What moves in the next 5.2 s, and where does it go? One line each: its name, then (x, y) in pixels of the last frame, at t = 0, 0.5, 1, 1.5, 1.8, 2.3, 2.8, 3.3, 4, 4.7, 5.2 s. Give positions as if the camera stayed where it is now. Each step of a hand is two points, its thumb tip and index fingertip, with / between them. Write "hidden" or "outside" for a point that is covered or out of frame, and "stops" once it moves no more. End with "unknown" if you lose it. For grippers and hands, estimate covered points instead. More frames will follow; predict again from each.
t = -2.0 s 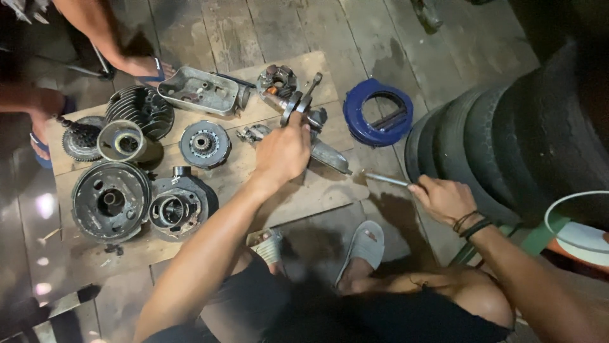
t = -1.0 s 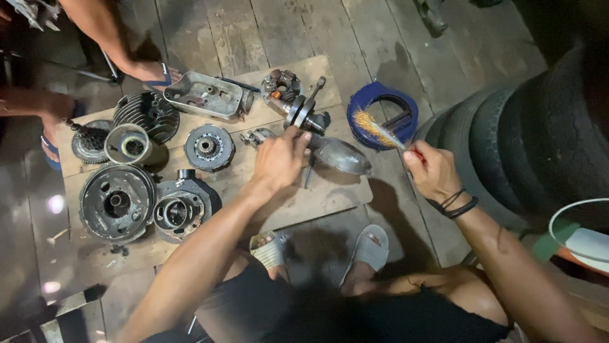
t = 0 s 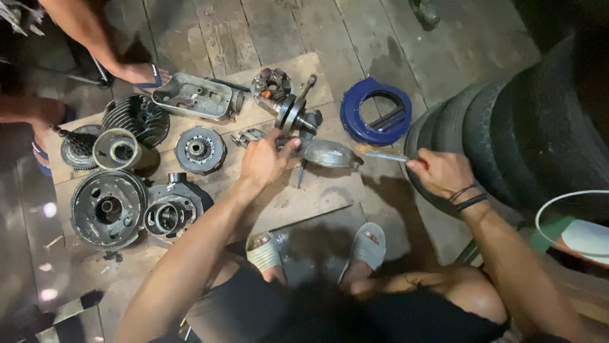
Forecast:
wire brush with red handle: (390, 157) (358, 167) (369, 164) (386, 163) (378, 163) (400, 148) (371, 155) (356, 172) (394, 169) (384, 151) (359, 163)
left hand: (301, 145)/(287, 147) (301, 146)/(290, 141) (298, 148)/(286, 145) (298, 146)/(285, 145) (295, 145)/(284, 144) (294, 142)/(283, 142) (293, 147)/(283, 143) (295, 151)/(284, 146) (306, 165)/(295, 155) (313, 167)/(297, 160) (316, 167)/(299, 166)
right hand: (405, 164)/(420, 168) (378, 168)/(392, 172) (386, 170)/(398, 175) (401, 170)/(417, 171) (393, 168)/(408, 174) (412, 164)/(431, 169) (386, 162)/(401, 167) (378, 173)/(392, 171) (407, 174)/(424, 178) (391, 177)/(396, 168) (372, 181)/(379, 180)

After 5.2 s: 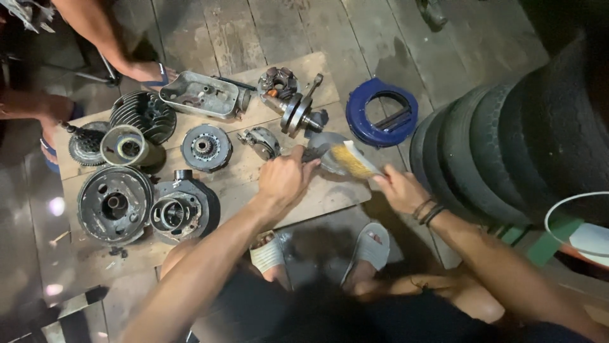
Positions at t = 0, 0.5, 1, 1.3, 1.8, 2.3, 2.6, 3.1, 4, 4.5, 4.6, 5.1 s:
wire brush with red handle: (365, 163) (390, 170) (368, 153) (378, 173) (367, 152) (383, 171) (373, 156) (380, 184) (372, 167) (360, 144) (360, 142) (371, 165)
right hand: (378, 181)/(385, 181) (400, 188)/(408, 185) (377, 177)/(385, 181) (384, 188)/(391, 189) (375, 176)/(386, 181) (388, 188)/(395, 189) (377, 179)/(382, 189) (379, 199)/(388, 199) (375, 188)/(384, 199) (360, 164)/(365, 182) (360, 165)/(365, 183) (371, 177)/(375, 194)

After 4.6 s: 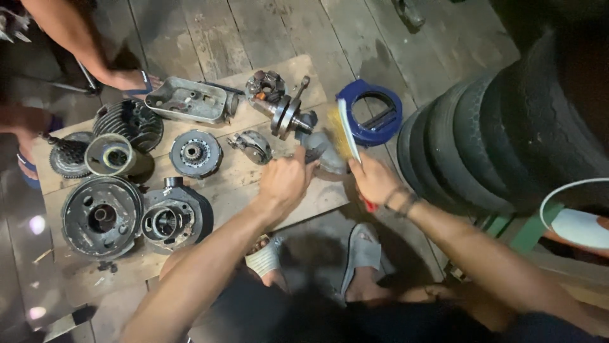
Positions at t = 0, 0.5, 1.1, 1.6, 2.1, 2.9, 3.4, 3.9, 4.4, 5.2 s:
wire brush with red handle: (350, 140) (362, 162) (361, 164) (378, 122) (383, 156) (379, 183) (367, 150) (353, 162) (333, 169) (335, 175)
left hand: (323, 168)/(305, 169) (323, 168)/(307, 167) (323, 167)/(306, 165) (319, 170)/(303, 167) (312, 167)/(301, 161) (304, 146)/(295, 142) (309, 132)/(296, 145) (309, 132)/(299, 150) (318, 135)/(302, 157) (309, 138)/(300, 151)
right hand: (352, 163)/(357, 180) (362, 174)/(367, 190) (362, 185)/(370, 199) (393, 153)/(404, 143) (400, 171)/(409, 160) (388, 188)/(402, 176) (385, 159)/(408, 160) (373, 168)/(397, 163) (344, 174)/(371, 164) (352, 178)/(374, 163)

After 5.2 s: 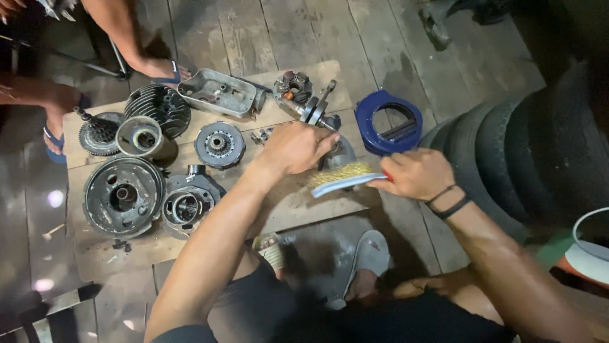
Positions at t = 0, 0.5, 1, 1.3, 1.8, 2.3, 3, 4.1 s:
wire brush with red handle: (356, 179) (349, 168) (379, 165) (376, 162) (392, 162) (358, 173) (380, 169) (399, 146)
right hand: (373, 183)/(396, 171) (370, 178)/(394, 166) (388, 171)/(413, 164) (386, 169)/(410, 162) (398, 173)/(421, 167) (379, 179)/(399, 173) (396, 173)/(410, 178) (410, 167)/(421, 157)

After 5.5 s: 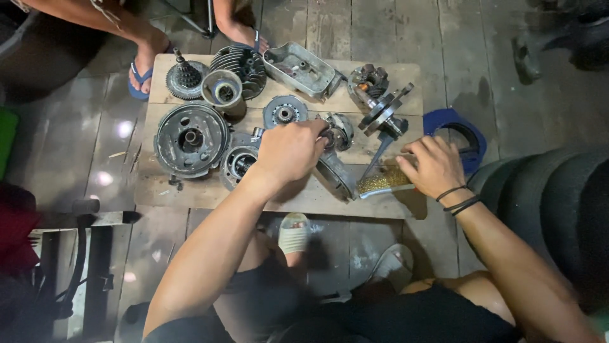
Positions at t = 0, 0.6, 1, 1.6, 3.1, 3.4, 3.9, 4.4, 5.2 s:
wire brush with red handle: (396, 184) (412, 183) (412, 183) (412, 183) (412, 183) (412, 183) (412, 183) (412, 183) (401, 187)
gray domed metal engine cover: (334, 173) (328, 173) (333, 174) (333, 174) (336, 169) (335, 170) (336, 171) (334, 171) (348, 162)
left hand: (322, 143)/(321, 133) (317, 147)/(312, 139) (322, 140)/(320, 134) (322, 140)/(320, 133) (326, 138)/(322, 135) (326, 137)/(322, 135) (327, 137)/(322, 136) (325, 138)/(321, 136) (350, 138)/(341, 142)
right hand: (400, 159)/(409, 150) (340, 173)/(341, 165) (336, 168)/(344, 162) (334, 154)/(343, 159) (347, 181)/(344, 163) (347, 180)/(344, 162) (347, 176)/(348, 167) (350, 180)/(346, 174) (426, 196)/(423, 176)

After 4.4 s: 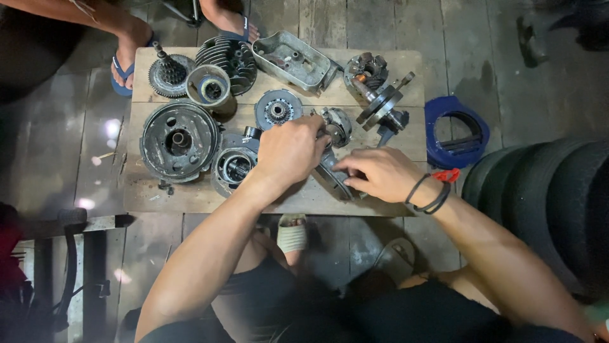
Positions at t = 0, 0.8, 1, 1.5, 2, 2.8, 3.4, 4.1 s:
wire brush with red handle: (415, 181) (403, 183) (403, 183) (441, 161) (417, 162) (426, 165) (424, 158) (394, 197)
gray domed metal engine cover: (332, 173) (347, 166) (341, 161) (333, 162) (337, 162) (335, 161) (333, 159) (370, 166)
left hand: (322, 139)/(317, 136) (349, 140)/(339, 144) (330, 127)/(333, 121) (329, 123)/(317, 130) (335, 124)/(327, 127) (335, 117)/(323, 124) (342, 110)/(319, 120) (341, 59)/(339, 102)
right hand: (349, 182)/(345, 175) (428, 192)/(425, 170) (427, 188)/(424, 171) (473, 171)/(469, 167) (441, 166)/(452, 170) (447, 169)/(471, 167) (443, 162)/(457, 164) (413, 154)/(422, 138)

